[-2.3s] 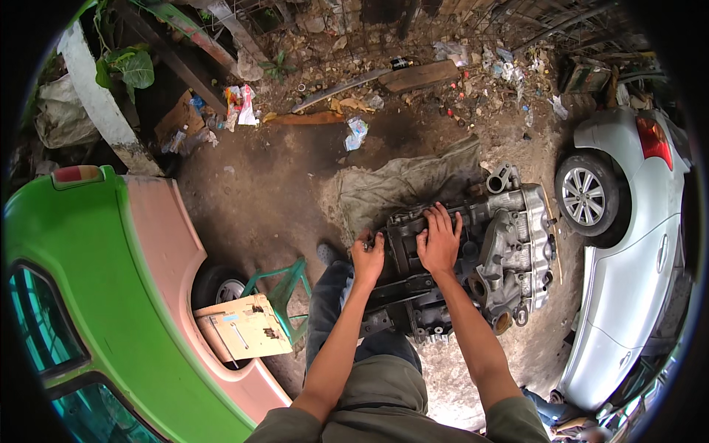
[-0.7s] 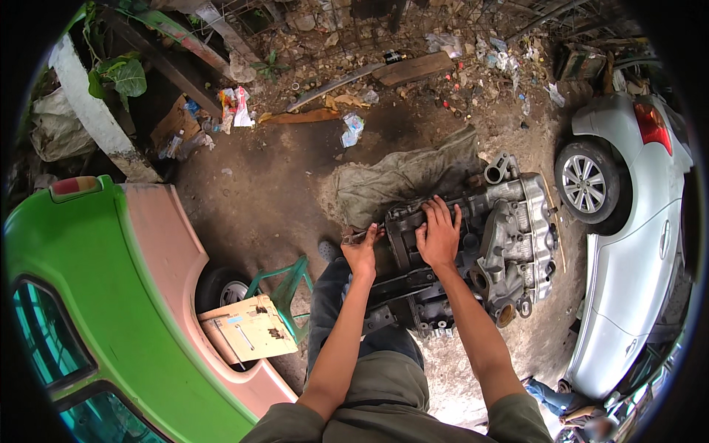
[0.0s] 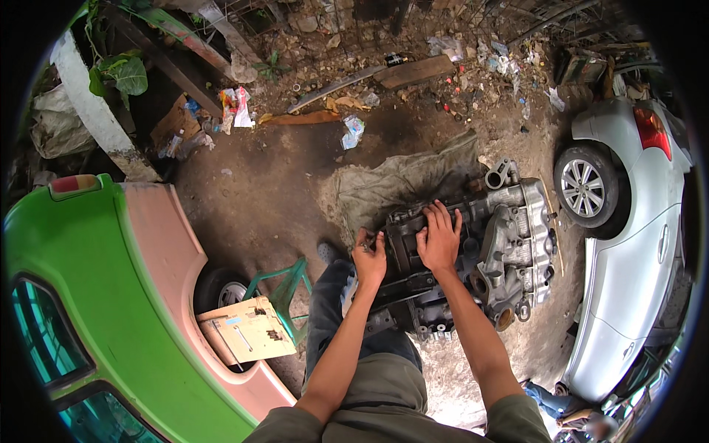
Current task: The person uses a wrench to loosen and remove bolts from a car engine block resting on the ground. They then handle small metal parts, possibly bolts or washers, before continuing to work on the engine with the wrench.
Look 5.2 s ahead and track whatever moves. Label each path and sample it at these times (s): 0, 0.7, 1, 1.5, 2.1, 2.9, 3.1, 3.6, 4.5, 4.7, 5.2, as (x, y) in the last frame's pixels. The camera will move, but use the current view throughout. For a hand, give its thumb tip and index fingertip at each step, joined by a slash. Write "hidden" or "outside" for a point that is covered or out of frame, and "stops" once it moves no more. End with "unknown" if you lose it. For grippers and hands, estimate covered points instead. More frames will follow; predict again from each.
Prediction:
small steel wrench: (370, 241) (374, 218) (373, 212) (361, 237) (368, 244) (375, 218) (375, 220) (356, 223) (365, 242) (366, 244) (378, 210)
left hand: (380, 232)/(374, 236) (382, 211)/(378, 225) (379, 207)/(372, 218) (369, 227)/(364, 233) (377, 236)/(369, 233) (384, 213)/(381, 218) (385, 215)/(382, 221) (363, 220)/(359, 223) (376, 237)/(366, 231) (378, 236)/(367, 229) (386, 204)/(382, 218)

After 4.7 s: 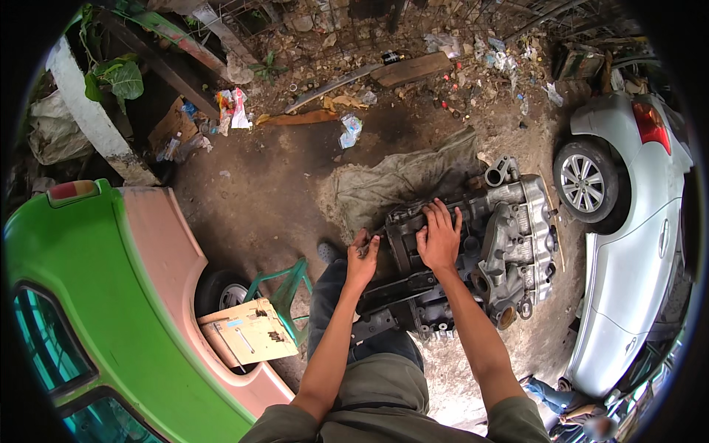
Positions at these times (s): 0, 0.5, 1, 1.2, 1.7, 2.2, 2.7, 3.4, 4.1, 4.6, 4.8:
small steel wrench: (366, 244) (377, 210) (372, 220) (370, 217) (355, 232) (358, 244) (359, 250) (375, 244) stops
left hand: (377, 236)/(366, 229) (385, 203)/(381, 218) (381, 211)/(375, 225) (378, 211)/(369, 220) (358, 225)/(359, 229) (367, 241)/(367, 241) (360, 256)/(366, 244) (374, 254)/(376, 233) (375, 251)/(375, 233) (379, 252)/(378, 235) (380, 250)/(378, 236)

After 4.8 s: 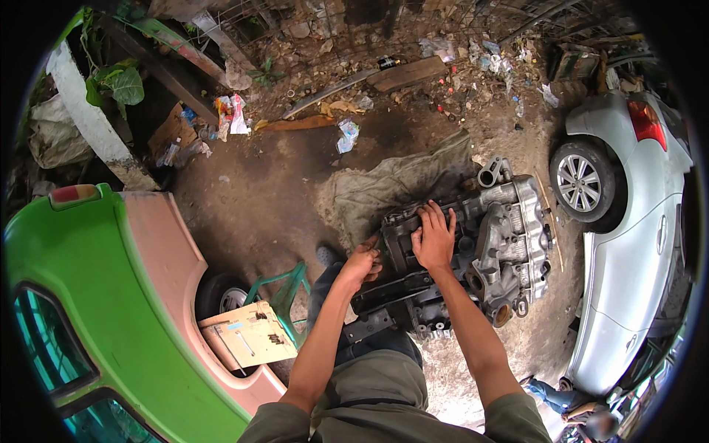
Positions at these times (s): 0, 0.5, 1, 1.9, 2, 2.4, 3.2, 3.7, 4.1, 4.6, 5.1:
small steel wrench: (374, 245) (375, 220) (377, 220) (372, 216) (373, 214) (346, 226) (371, 242) (378, 244) (376, 223) stops
left hand: (377, 252)/(375, 238) (370, 218)/(373, 211) (382, 214)/(381, 215) (369, 228)/(377, 218) (363, 227)/(375, 217) (345, 229)/(347, 222) (374, 247)/(372, 238) (386, 248)/(385, 241) (368, 225)/(367, 217) (375, 227)/(376, 222) (355, 230)/(374, 222)

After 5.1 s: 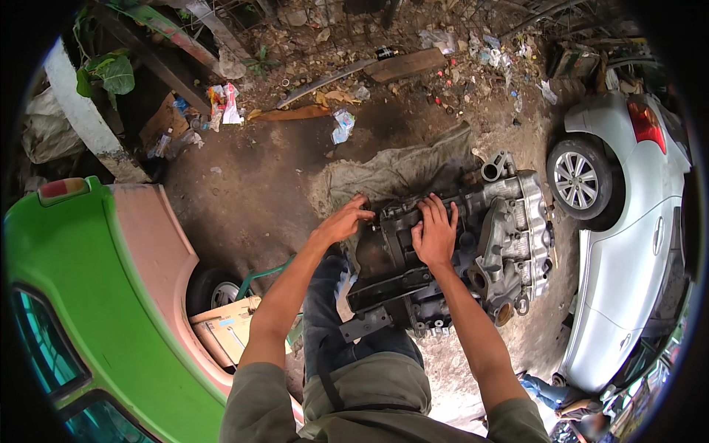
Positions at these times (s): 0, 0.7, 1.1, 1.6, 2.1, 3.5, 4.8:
small steel wrench: (369, 214) (339, 239) (339, 269) (340, 322) (311, 368) (275, 439) (249, 439)
left hand: (351, 223)/(370, 215) (347, 237)/(351, 232) (350, 271)/(353, 260) (350, 336)/(350, 310) (321, 384)/(322, 354) (279, 437)/(272, 437) outside/(247, 432)
right hand: (420, 224)/(421, 204) (419, 222)/(420, 202) (400, 236)/(395, 223) (356, 334)/(358, 318) (332, 369)/(329, 362) (278, 441)/(278, 439) (258, 442)/(258, 437)

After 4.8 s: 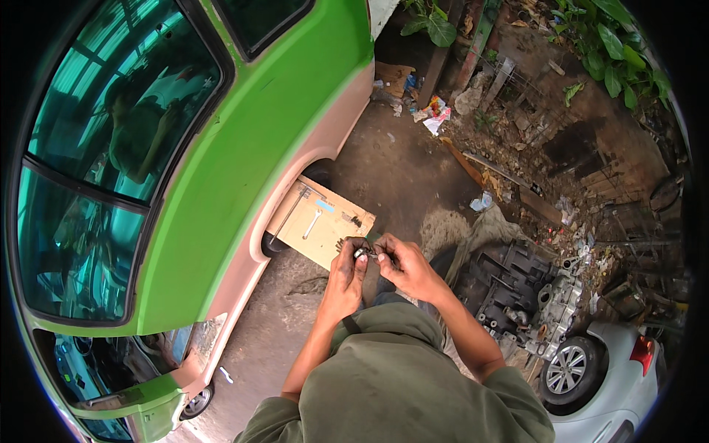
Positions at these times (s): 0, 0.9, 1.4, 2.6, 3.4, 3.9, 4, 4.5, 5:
small steel wrench: (361, 253) (368, 235) (376, 228) (340, 221) (345, 232) (329, 233) (329, 234) (306, 234) (311, 236)
left hand: (365, 254)/(365, 248) (372, 236)/(378, 237) (379, 229)/(385, 234) (349, 225)/(354, 217) (350, 235)/(349, 227) (333, 236)/(335, 228) (332, 236)/(333, 229) (314, 235)/(314, 230) (322, 240)/(322, 229)
right hand: (378, 259)/(382, 256) (402, 240)/(402, 228) (393, 243)/(396, 230) (397, 217)/(402, 207) (363, 239)/(368, 233) (367, 226)/(371, 224) (353, 233)/(360, 228) (357, 225)/(362, 215) (328, 237)/(331, 232)

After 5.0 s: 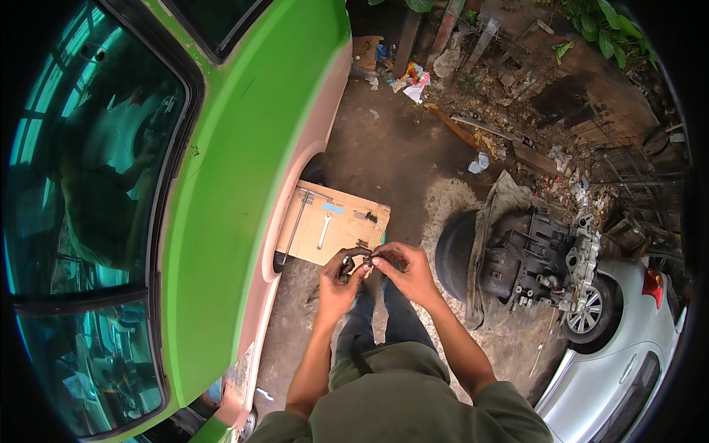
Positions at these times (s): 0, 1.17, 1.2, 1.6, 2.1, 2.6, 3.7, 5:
small steel wrench: (352, 264) (366, 241) (366, 241) (367, 249) (375, 272) (357, 275) (373, 292) (394, 293)
left hand: (366, 265)/(363, 253) (370, 248)/(364, 240) (370, 249)/(364, 242) (371, 259)/(364, 253) (377, 279)/(373, 270) (364, 283)/(369, 292) (384, 297)/(380, 283) (375, 292)/(381, 279)
right hand: (374, 261)/(374, 254) (389, 241)/(392, 233) (389, 243)/(391, 234) (383, 256)/(384, 244) (387, 280)/(385, 267) (389, 293)/(382, 283) (396, 299)/(400, 281) (405, 297)/(405, 291)

